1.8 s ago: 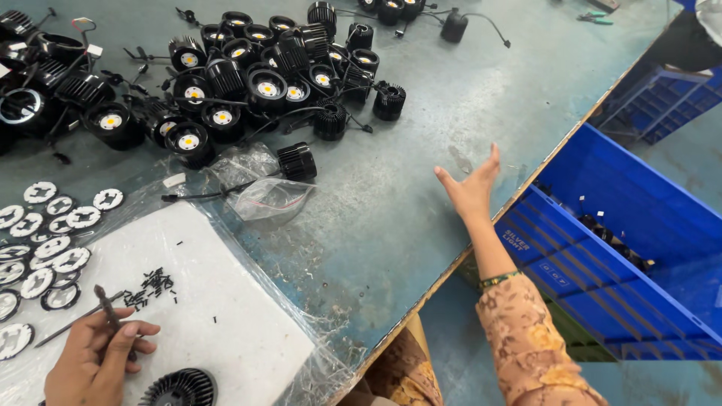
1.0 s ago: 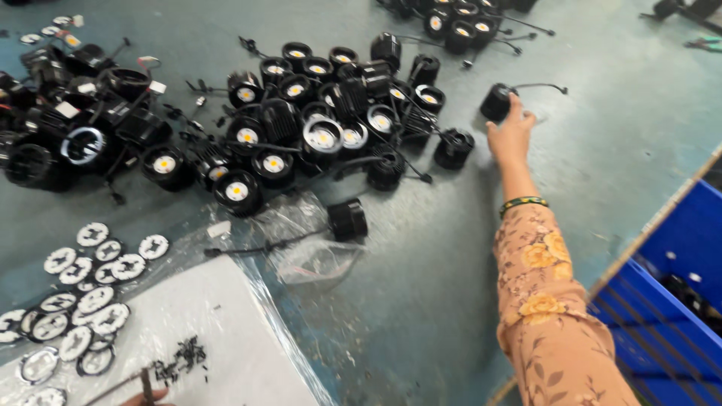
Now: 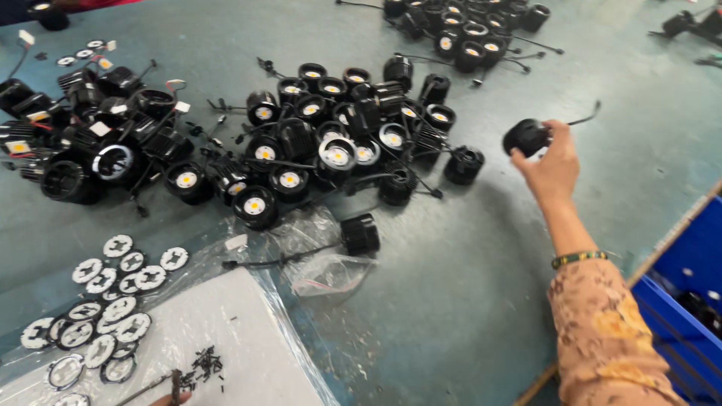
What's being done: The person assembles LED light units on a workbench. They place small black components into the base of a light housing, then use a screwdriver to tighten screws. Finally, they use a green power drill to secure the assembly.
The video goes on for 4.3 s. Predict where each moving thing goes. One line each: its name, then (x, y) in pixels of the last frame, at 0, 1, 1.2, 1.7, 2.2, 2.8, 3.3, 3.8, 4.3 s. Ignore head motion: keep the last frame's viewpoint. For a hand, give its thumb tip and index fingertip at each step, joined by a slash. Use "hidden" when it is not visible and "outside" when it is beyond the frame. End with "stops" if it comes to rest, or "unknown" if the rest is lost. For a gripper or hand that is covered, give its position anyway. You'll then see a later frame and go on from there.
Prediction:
black finned LED housing with cable: (526, 139) outside outside outside (411, 404) (413, 397) (412, 394) stops
dark double-ended screwdriver bit: hidden (160, 393) (164, 398) (155, 399) (154, 399) (157, 402) (158, 402) (156, 404) (170, 404)
right hand: (512, 151)/(544, 125) (417, 405)/(433, 370) outside/(433, 375) outside/(420, 380) outside/(427, 381) outside/(435, 370) outside/(431, 371) (573, 345)/(521, 288) (585, 227)/(529, 205)

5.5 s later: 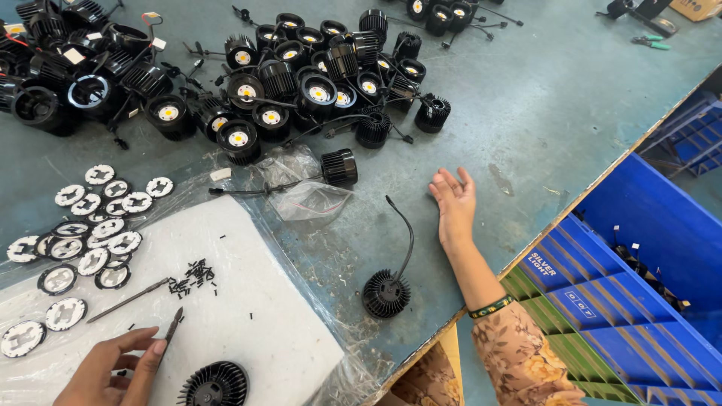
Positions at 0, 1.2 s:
right hand: (441, 179)/(458, 168) (493, 178)/(474, 157)

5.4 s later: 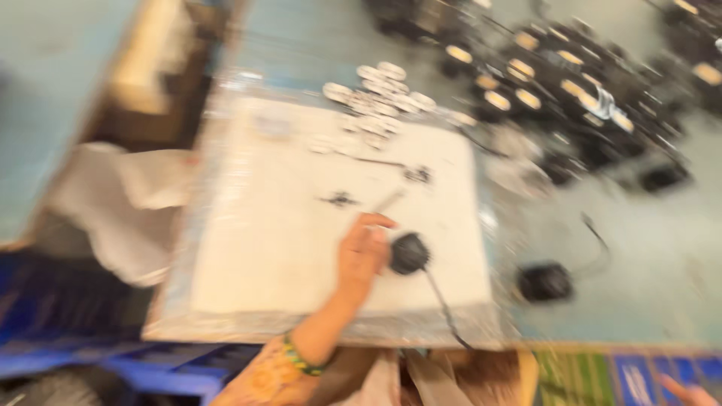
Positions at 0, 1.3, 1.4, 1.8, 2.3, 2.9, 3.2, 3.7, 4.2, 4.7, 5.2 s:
black finned LED housing with cable: (545, 282) (545, 282) (545, 282) (545, 282) (528, 280) (485, 256) (491, 299) (478, 299) (521, 315) (522, 313) (512, 318)
dark double-ended screwdriver bit: (381, 210) (362, 196) (363, 194) (349, 195) stops
small black plastic cap: hidden (415, 339) (411, 339) (397, 347) (399, 347) (403, 352) (397, 353) (399, 358) (534, 365) (535, 341) (530, 356)
left hand: (379, 228)/(391, 228) (348, 200)/(341, 194) (345, 200)/(338, 191) (381, 243)/(372, 230) (489, 286)/(538, 291) (471, 258)/(488, 232) (456, 300)/(492, 269) (442, 305)/(483, 270) (499, 329)/(509, 286) (515, 310)/(511, 298) (544, 310)/(540, 300)
right hand: (674, 366)/(704, 358) (414, 347)/(420, 332) (404, 348)/(411, 334) (388, 356)/(397, 340) (394, 355)/(400, 342) (397, 359)/(403, 346) (395, 357)/(393, 344) (394, 366)/(394, 348) (531, 382)/(537, 356) (528, 354)/(541, 334) (517, 363)/(535, 348)

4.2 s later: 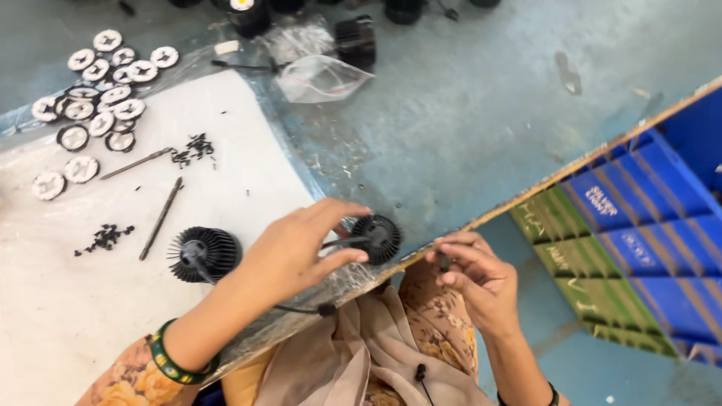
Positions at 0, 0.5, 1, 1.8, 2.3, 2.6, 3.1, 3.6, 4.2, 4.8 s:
black finned LED housing with cable: (375, 238) (380, 235) (389, 239) (401, 247) stops
small black plastic cap: (442, 262) (423, 244) (424, 261) (422, 241) (412, 244) (415, 244) (443, 216) (435, 182) (434, 178) (450, 200)
left hand: (365, 262)/(362, 212) (368, 236)/(367, 224) (408, 214)/(405, 205) (384, 239)/(370, 243) (387, 243)/(376, 247) (388, 242)/(379, 248) (384, 244)/(374, 251) (379, 244)/(369, 255) (380, 245)/(370, 254) (383, 243)/(374, 250)
right hand: (444, 280)/(443, 252) (420, 261)/(427, 234) (415, 275)/(425, 251) (421, 257)/(420, 231) (410, 265)/(410, 234) (418, 264)/(411, 232) (448, 229)/(447, 202) (457, 188)/(443, 168) (442, 193)/(425, 162) (445, 213)/(438, 187)

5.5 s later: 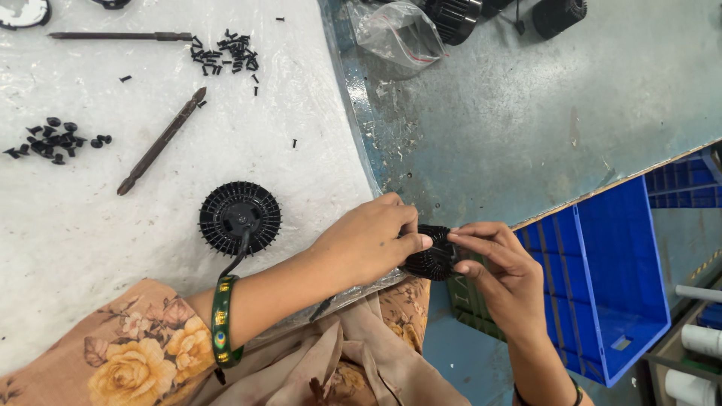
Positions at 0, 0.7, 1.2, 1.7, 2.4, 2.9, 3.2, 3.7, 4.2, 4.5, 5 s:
left hand: (427, 244)/(403, 242) (430, 243)/(406, 244) (434, 243)/(411, 244) (433, 246)/(414, 248) (430, 247)/(410, 246) (430, 249)/(415, 246) (431, 249)/(418, 247) (426, 248)/(404, 248) (422, 254)/(426, 243) (430, 259)/(439, 246) (418, 255)/(420, 238)
right hand: (452, 267)/(452, 237) (457, 267)/(451, 238) (455, 268)/(449, 239) (453, 269)/(449, 242) (444, 279)/(444, 232) (447, 281)/(449, 248) (445, 281)/(447, 246) (439, 272)/(425, 227) (428, 265)/(411, 222) (425, 263)/(409, 217) (400, 259)/(424, 206)

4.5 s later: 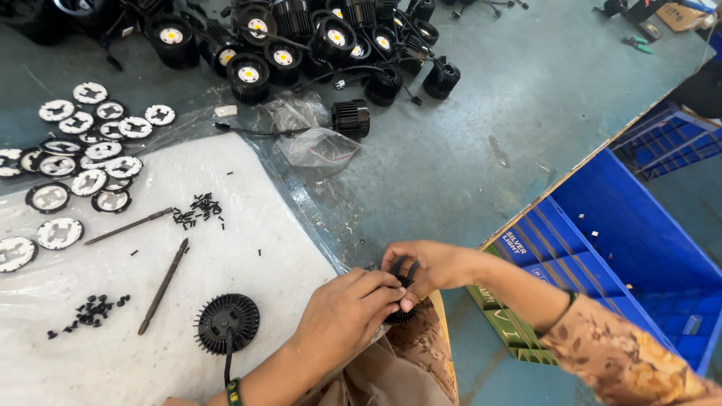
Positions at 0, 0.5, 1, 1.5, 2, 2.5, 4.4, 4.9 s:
black finned LED housing with cable: (397, 297) (402, 289) (384, 273) (367, 264) (370, 262) (371, 262) hidden hidden
green-handled screwdriver: hidden hidden hidden hidden hidden hidden outside (437, 140)
left hand: (396, 307)/(400, 294) (394, 307)/(390, 291) (381, 264)/(374, 257) stops
right hand: (404, 311)/(384, 276) (387, 316)/(389, 262) (368, 285)/(392, 250) (581, 153)/(516, 113) (476, 387)/(509, 381) outside (578, 109)/(574, 115) (478, 105)/(467, 86)

